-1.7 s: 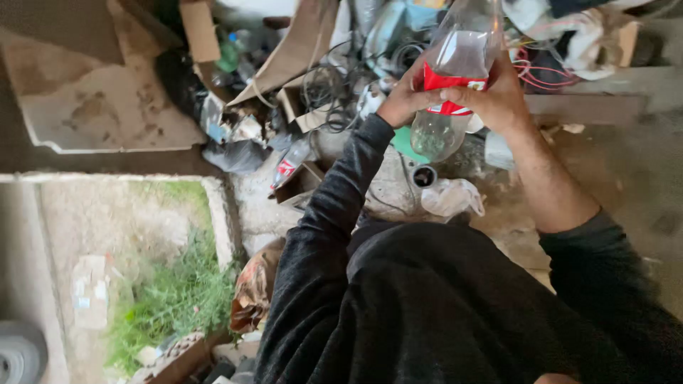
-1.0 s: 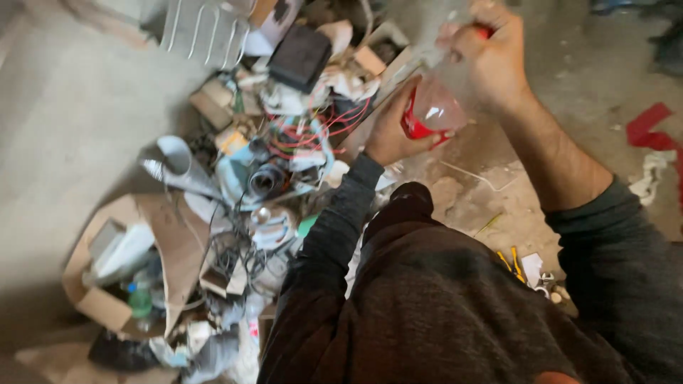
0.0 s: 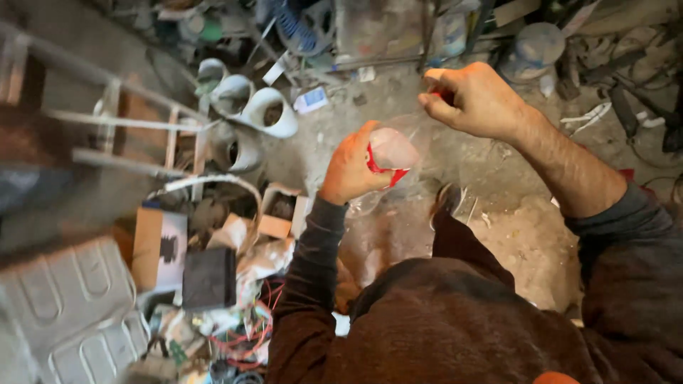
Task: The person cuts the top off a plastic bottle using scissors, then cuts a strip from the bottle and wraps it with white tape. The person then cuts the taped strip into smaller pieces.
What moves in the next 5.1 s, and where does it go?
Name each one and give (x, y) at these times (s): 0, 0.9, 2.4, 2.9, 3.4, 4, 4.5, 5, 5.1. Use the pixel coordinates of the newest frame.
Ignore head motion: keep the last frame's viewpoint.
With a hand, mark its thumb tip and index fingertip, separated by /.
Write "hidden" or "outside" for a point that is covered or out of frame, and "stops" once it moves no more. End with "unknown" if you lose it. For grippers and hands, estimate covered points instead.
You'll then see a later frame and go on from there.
clear plastic bottle with red label: (391, 158) outside outside outside outside outside outside outside outside
red bottle cap: (441, 96) outside outside hidden hidden hidden hidden hidden hidden
left hand: (393, 174)/(377, 122) outside outside outside outside outside outside outside outside
right hand: (421, 101)/(436, 94) outside outside outside outside outside outside outside outside

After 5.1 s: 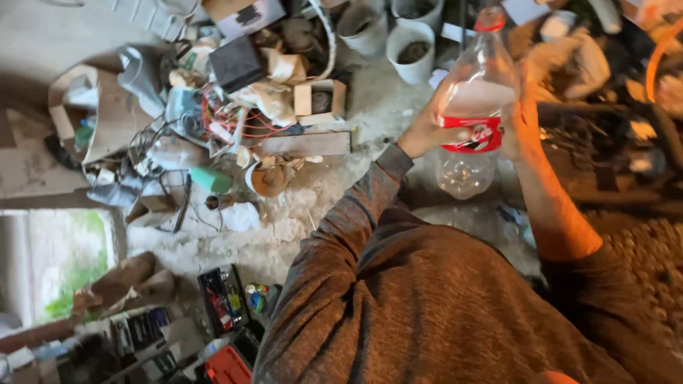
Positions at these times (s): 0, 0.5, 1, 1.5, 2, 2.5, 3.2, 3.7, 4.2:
clear plastic bottle with red label: (473, 117) (318, 42) outside outside outside outside (421, 100) (617, 350) outside
knife with dark handle: hidden hidden hidden hidden hidden outside (373, 221) outside outside
left hand: (470, 136)/(465, 67) (329, 71)/(305, 24) (266, 0)/outside outside outside outside (406, 126)/(438, 73) (590, 344)/(676, 365) outside
right hand: (508, 103)/(508, 66) (303, 55)/(326, 4) (263, 1)/outside outside outside outside (388, 231)/(383, 227) (456, 383)/(447, 375) outside

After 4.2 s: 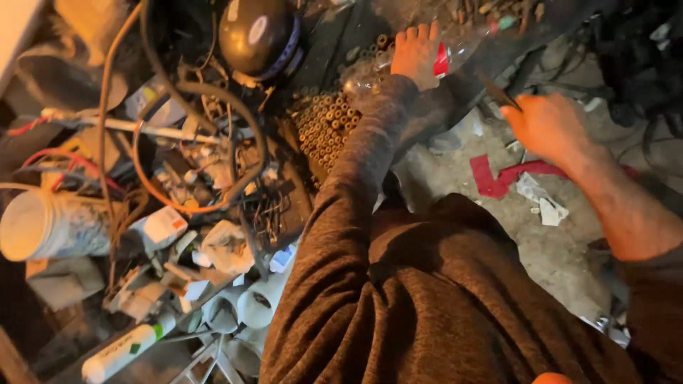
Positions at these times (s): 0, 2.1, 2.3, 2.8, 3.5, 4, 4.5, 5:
clear plastic bottle with red label: (432, 59) (428, 67) (433, 62) (432, 62) (433, 54) (426, 47) (422, 42) (420, 9)
knife with dark handle: (504, 98) hidden (458, 68) (463, 89) (459, 70) (450, 59) (449, 75) (445, 41)
left hand: (431, 75)/(434, 14) (437, 71)/(435, 34) (437, 73)/(437, 29) (437, 78)/(433, 27) (423, 60)/(437, 19) (409, 59)/(417, 17) (409, 63)/(411, 20) (404, 30)/outside
right hand: (504, 106)/(524, 111) (467, 81)/(473, 80) (460, 90)/(473, 93) (461, 103)/(472, 104) (456, 84)/(470, 86) (449, 81)/(456, 86) (453, 98)/(457, 95) (448, 53)/(458, 57)

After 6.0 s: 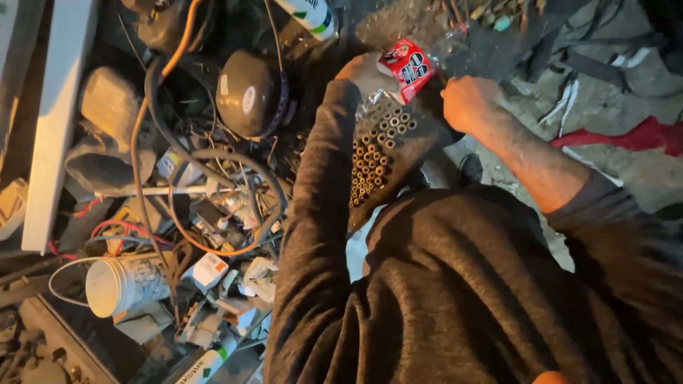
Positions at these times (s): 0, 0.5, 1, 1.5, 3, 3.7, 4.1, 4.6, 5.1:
clear plastic bottle with red label: (403, 70) (402, 76) (392, 75) (396, 85) (402, 107) (383, 90) (382, 90) (374, 92) (373, 92)
knife with dark handle: (441, 75) (437, 81) (432, 85) (436, 92) (448, 124) (419, 94) (423, 104) (412, 98) (418, 104)
left hand: (395, 89)/(385, 63) (394, 98)/(382, 58) (391, 98)/(376, 55) (395, 103)/(381, 67) (417, 130)/(402, 89) (390, 107)/(363, 73) (380, 111)/(356, 69) (370, 103)/(345, 67) (372, 102)/(360, 73)
right hand: (442, 96)/(455, 99) (443, 102)/(453, 103) (439, 101)/(450, 102) (437, 103)/(453, 105) (448, 136)/(461, 139) (427, 114)/(437, 117) (429, 120)/(440, 121) (424, 113)/(428, 107) (429, 124)/(433, 121)

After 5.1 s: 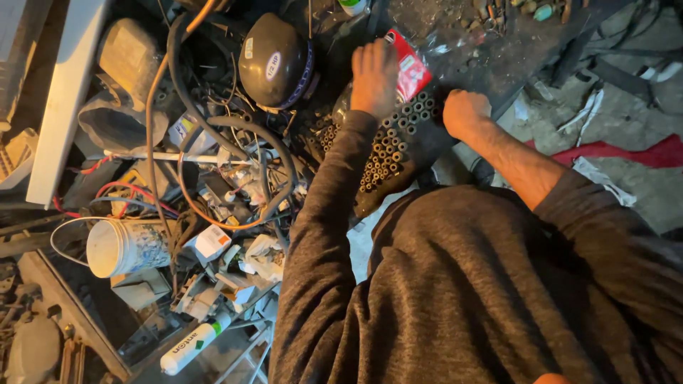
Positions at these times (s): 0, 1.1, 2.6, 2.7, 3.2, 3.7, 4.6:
clear plastic bottle with red label: (400, 69) (375, 75) (370, 197) (394, 205) (405, 263) outside outside
knife with dark handle: (444, 87) hidden (402, 38) (402, 38) hidden hidden outside
clear bottle top with red neck ring: hidden (421, 21) (648, 158) hidden hidden hidden hidden
left hand: (398, 79)/(389, 47) (398, 84)/(384, 66) (352, 183)/(365, 172) (378, 193)/(391, 184) (399, 258)/(392, 229) outside outside
right hand: (452, 110)/(457, 107) (478, 19)/(491, 22) (619, 113)/(654, 101) (550, 90)/(582, 81) unknown

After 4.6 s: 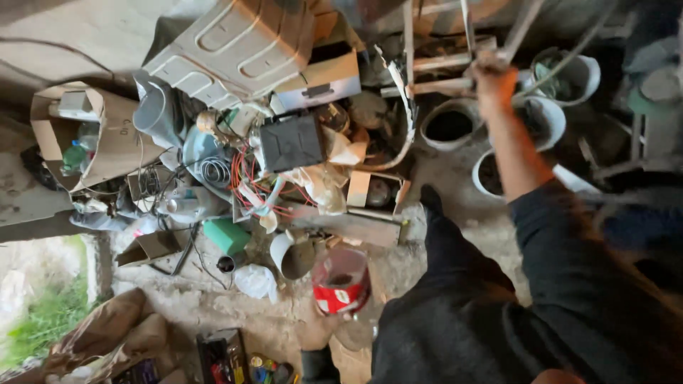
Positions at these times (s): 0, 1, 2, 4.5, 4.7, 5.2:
clear plastic bottle with red label: (344, 290) (375, 202) (399, 219) (312, 247) (341, 237) (496, 330)
knife with dark handle: (486, 62) (439, 9) hidden (443, 45) (518, 126) outside
roll of white tape: hidden outside (391, 160) (339, 214) (384, 234) (489, 282)
left hand: (350, 315)/(335, 286) (386, 220)/(371, 193) (375, 167)/(396, 178) (305, 252)/(321, 245) (343, 205)/(358, 205) (485, 314)/(489, 316)
right hand: (473, 66)/(478, 64) (432, 31)/(433, 33) (445, 100)/(452, 100) (431, 107)/(428, 108) (472, 188)/(464, 182) outside

